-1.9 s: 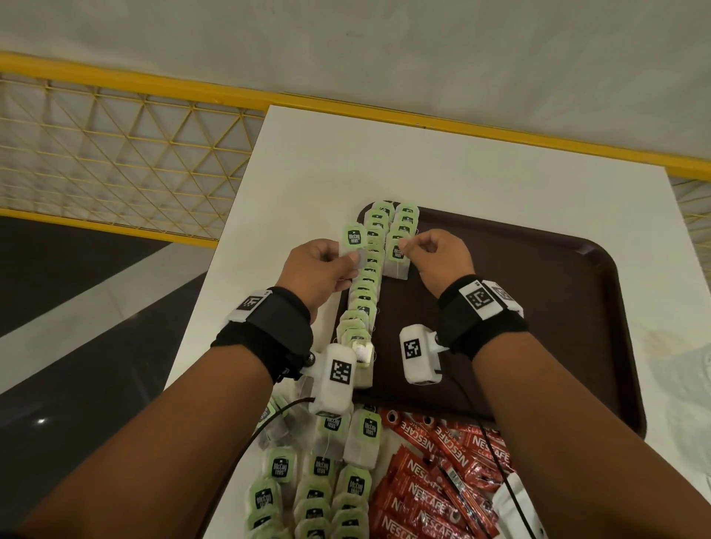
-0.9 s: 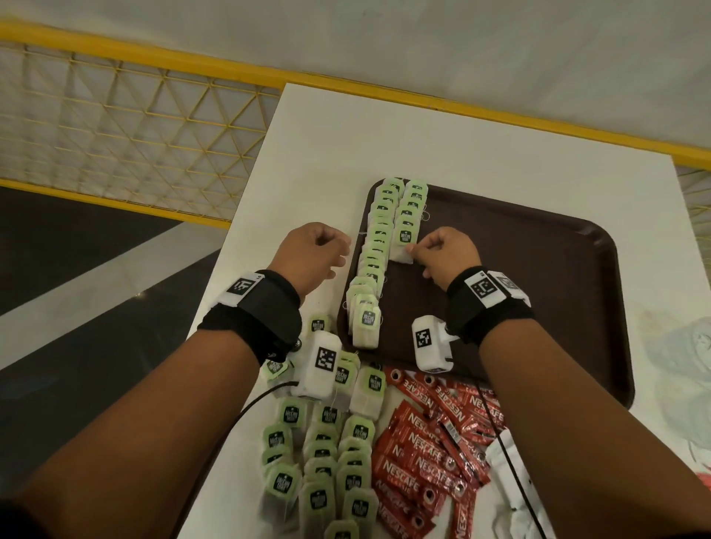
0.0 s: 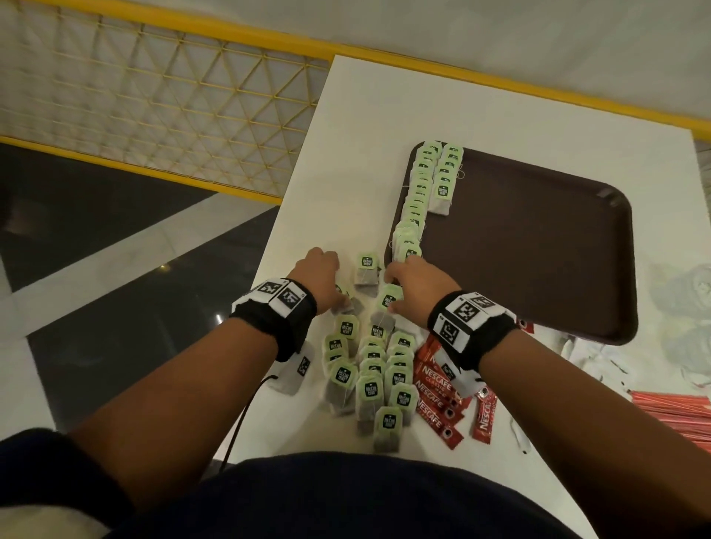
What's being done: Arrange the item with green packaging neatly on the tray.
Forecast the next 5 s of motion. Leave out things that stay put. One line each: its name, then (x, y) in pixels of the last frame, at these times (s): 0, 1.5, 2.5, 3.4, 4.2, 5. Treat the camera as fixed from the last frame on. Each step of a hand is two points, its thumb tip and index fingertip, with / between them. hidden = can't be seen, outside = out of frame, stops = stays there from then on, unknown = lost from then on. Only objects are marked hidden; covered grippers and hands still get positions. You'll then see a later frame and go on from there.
green tea bag: hidden (432, 222) (442, 201) hidden hidden hidden
green tea bag: hidden (413, 214) (416, 196) (439, 206) hidden hidden
green tea bag: hidden hidden (394, 187) (395, 187) (422, 202) (440, 217)
left hand: (348, 301)/(333, 268) (431, 218)/(430, 210) (412, 203)/(406, 188) (402, 190)/(407, 186) (421, 206)/(414, 206) (410, 207)/(407, 205)
right hand: (388, 305)/(388, 280) (430, 225)/(434, 219) (452, 198)/(453, 197) (442, 207)/(448, 207) (428, 206)/(430, 208) (437, 205)/(437, 218)

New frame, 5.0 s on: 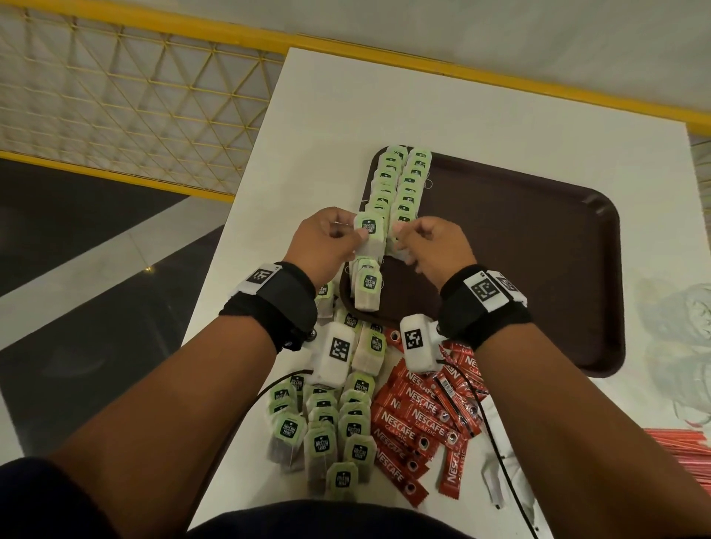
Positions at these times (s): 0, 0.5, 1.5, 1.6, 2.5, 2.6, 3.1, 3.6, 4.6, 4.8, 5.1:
green tea bag: (369, 233) (397, 253) (396, 252) (396, 252) (396, 252) (396, 252) (396, 252) (396, 252) hidden hidden hidden
green tea bag: hidden hidden hidden hidden (365, 341) (370, 336) (362, 301) (377, 277) (396, 259) (393, 261) hidden
green tea bag: hidden hidden hidden hidden hidden hidden hidden (367, 260) (348, 268) (355, 265) (375, 266)
left hand: (365, 229)/(360, 227) (336, 238)/(339, 238) (330, 334)/(323, 304) (328, 341)/(328, 310) (316, 353)/(305, 333) (318, 337)/(308, 317) (352, 280)/(362, 275) (371, 264)/(366, 256) (344, 270)/(343, 261) (351, 268)/(346, 258) (361, 269)/(360, 260)
right hand: (396, 225)/(398, 238) (404, 254)/(411, 258) (386, 343)/(353, 322) (386, 343)/(352, 323) (375, 348)/(378, 342) (375, 342)/(377, 335) (362, 310)/(366, 291) (375, 278)/(391, 273) (399, 250)/(413, 253) (387, 250)/(395, 255) (379, 270)/(386, 267)

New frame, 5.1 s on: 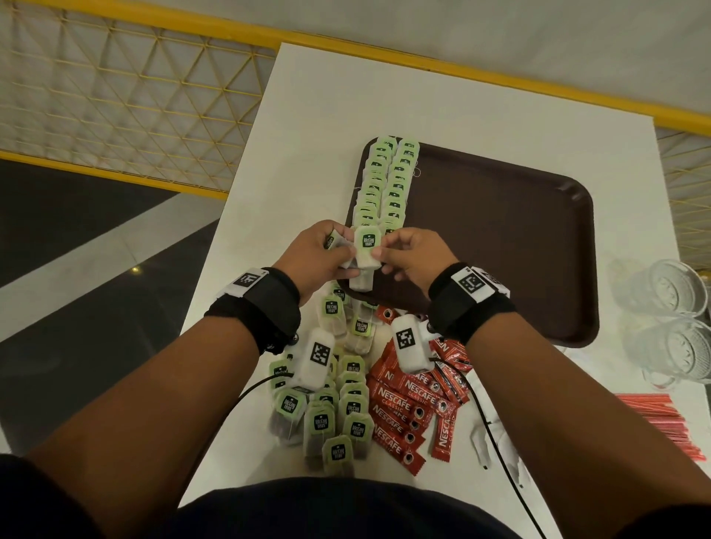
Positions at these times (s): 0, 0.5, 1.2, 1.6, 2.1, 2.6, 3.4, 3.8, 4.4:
green tea bag: (368, 247) (389, 252) (389, 248) (389, 245) hidden hidden hidden hidden hidden
green tea bag: (342, 247) (345, 256) (355, 263) (376, 265) (388, 262) (383, 271) hidden hidden hidden
green tea bag: (330, 240) (320, 246) (326, 253) (327, 262) (326, 279) (331, 274) (387, 272) stops
left hand: (355, 249)/(354, 241) (339, 249)/(336, 234) (346, 253)/(341, 239) (340, 265)/(329, 252) (329, 258)/(327, 260) (345, 279)/(327, 239) (352, 282)/(344, 254) (332, 296)/(323, 276) (338, 319)/(335, 301)
right hand: (372, 251)/(379, 248) (392, 256)/(400, 259) (357, 259)/(363, 253) (385, 263)/(387, 260) (393, 253)/(398, 249) (369, 239)/(375, 250) (394, 266)/(400, 266) (394, 263)/(401, 270) (373, 317)/(372, 317)

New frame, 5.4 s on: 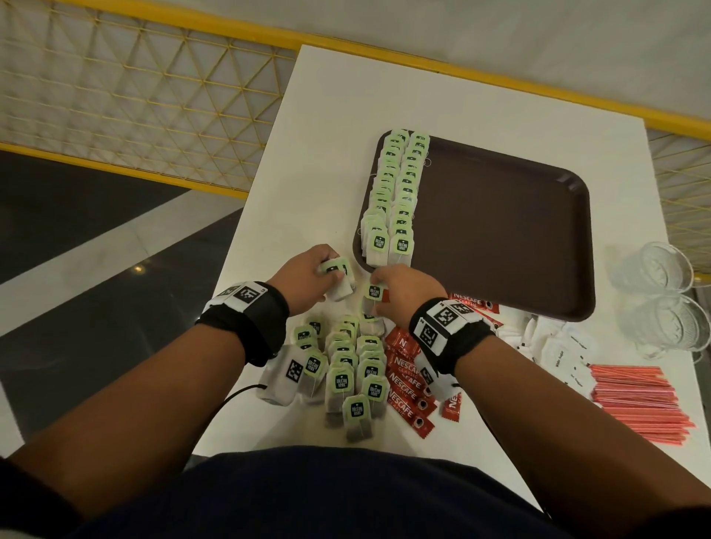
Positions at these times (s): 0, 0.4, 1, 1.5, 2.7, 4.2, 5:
green tea bag: (338, 278) (336, 277) (356, 270) (369, 265) (356, 257) (376, 248) (377, 250)
green tea bag: (375, 296) (371, 304) (371, 270) (393, 266) (403, 252) stops
left hand: (338, 272)/(337, 270) (338, 270)/(334, 269) (355, 264)/(355, 264) (372, 259)/(378, 257) (357, 250)/(360, 249) (375, 246)/(365, 237) (366, 238)/(362, 233)
right hand: (372, 306)/(372, 280) (369, 303)/(373, 294) (382, 265)/(367, 264) (386, 269)/(392, 253) (406, 255)/(409, 244) (407, 256)/(417, 252) (408, 239)/(412, 238)

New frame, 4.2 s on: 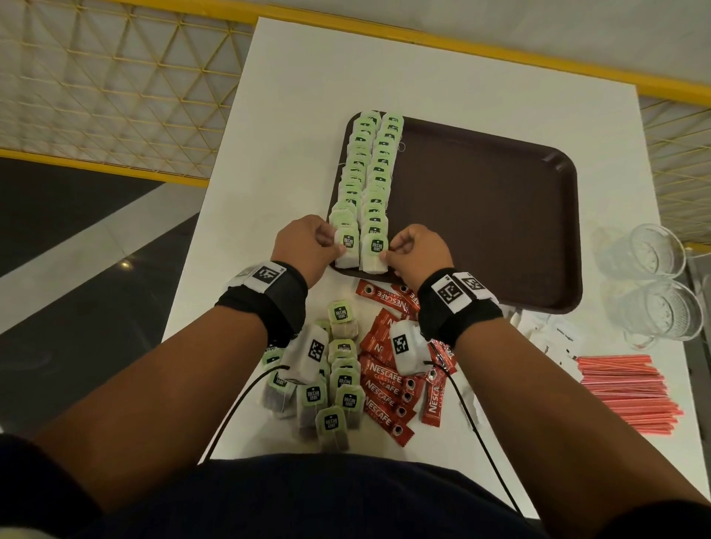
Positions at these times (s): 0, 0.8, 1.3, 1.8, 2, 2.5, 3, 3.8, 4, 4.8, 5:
green tea bag: hidden hidden hidden hidden hidden hidden (336, 370) (372, 259) (373, 223) (400, 147) (409, 133)
left hand: (345, 245)/(333, 235) (334, 237)/(331, 231) (335, 211)/(339, 202) (331, 204)/(335, 194) (327, 219)/(334, 218) (315, 372)/(313, 332) (314, 368)/(309, 350) (325, 223)/(331, 216) (357, 208)/(363, 192) (393, 151)/(390, 132) (379, 138)/(372, 125)
right hand: (380, 253)/(391, 249) (379, 236)/(386, 233) (394, 195)/(378, 212) (400, 197)/(389, 207) (376, 226)/(373, 226) (338, 393)/(344, 347) (341, 374)/(341, 367) (380, 253)/(374, 239) (379, 217)/(377, 208) (398, 153)/(404, 159) (415, 139)/(415, 140)

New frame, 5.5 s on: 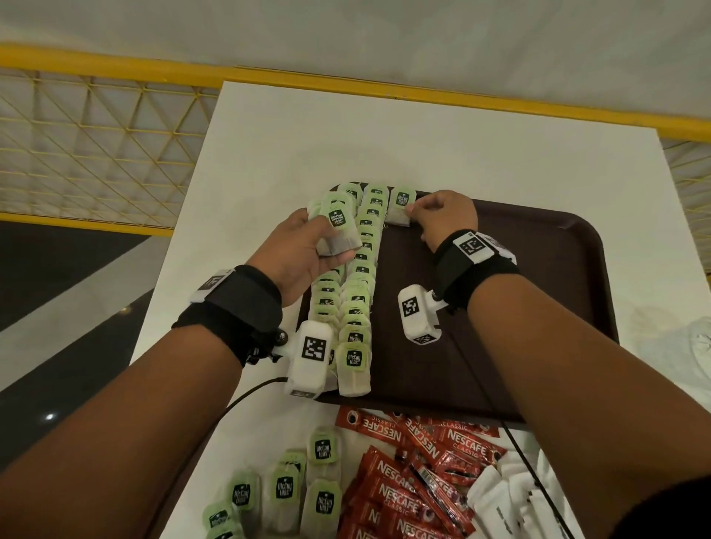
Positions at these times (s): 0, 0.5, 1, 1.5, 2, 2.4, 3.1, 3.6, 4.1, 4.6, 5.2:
green tea bag: (341, 226) (367, 224) (401, 215) (401, 208) (400, 201) stops
green tea bag: (338, 201) (351, 201) (351, 207) (366, 214) (399, 223) (397, 223) (397, 211) stops
green tea bag: hidden (331, 216) (329, 224) (342, 231) (338, 237) (349, 236) (399, 237) (396, 232) (396, 229) stops
green tea bag: hidden hidden hidden hidden hidden (328, 230) (331, 241) (328, 238) (363, 240) (393, 246) (393, 243)
green tea bag: hidden hidden hidden hidden hidden hidden hidden hidden (339, 236) (336, 248) (370, 257)
left hand: (337, 228)/(340, 214) (359, 223)/(358, 207) (345, 220)/(345, 211) (357, 228)/(364, 218) (331, 242)/(347, 232) (340, 235)/(347, 230) (333, 246)/(343, 237) (330, 240)/(341, 236) (356, 245)/(361, 239) (336, 245)/(351, 244) (361, 257)/(352, 254)
right hand: (405, 203)/(411, 209) (367, 217)/(376, 225) (409, 211)/(414, 212) (371, 214)/(376, 224) (399, 223)/(409, 227) (401, 206)/(411, 222) (400, 227)/(413, 230) (400, 206)/(405, 206) (370, 244)/(374, 245) (398, 247)/(403, 255) (375, 271)/(380, 268)

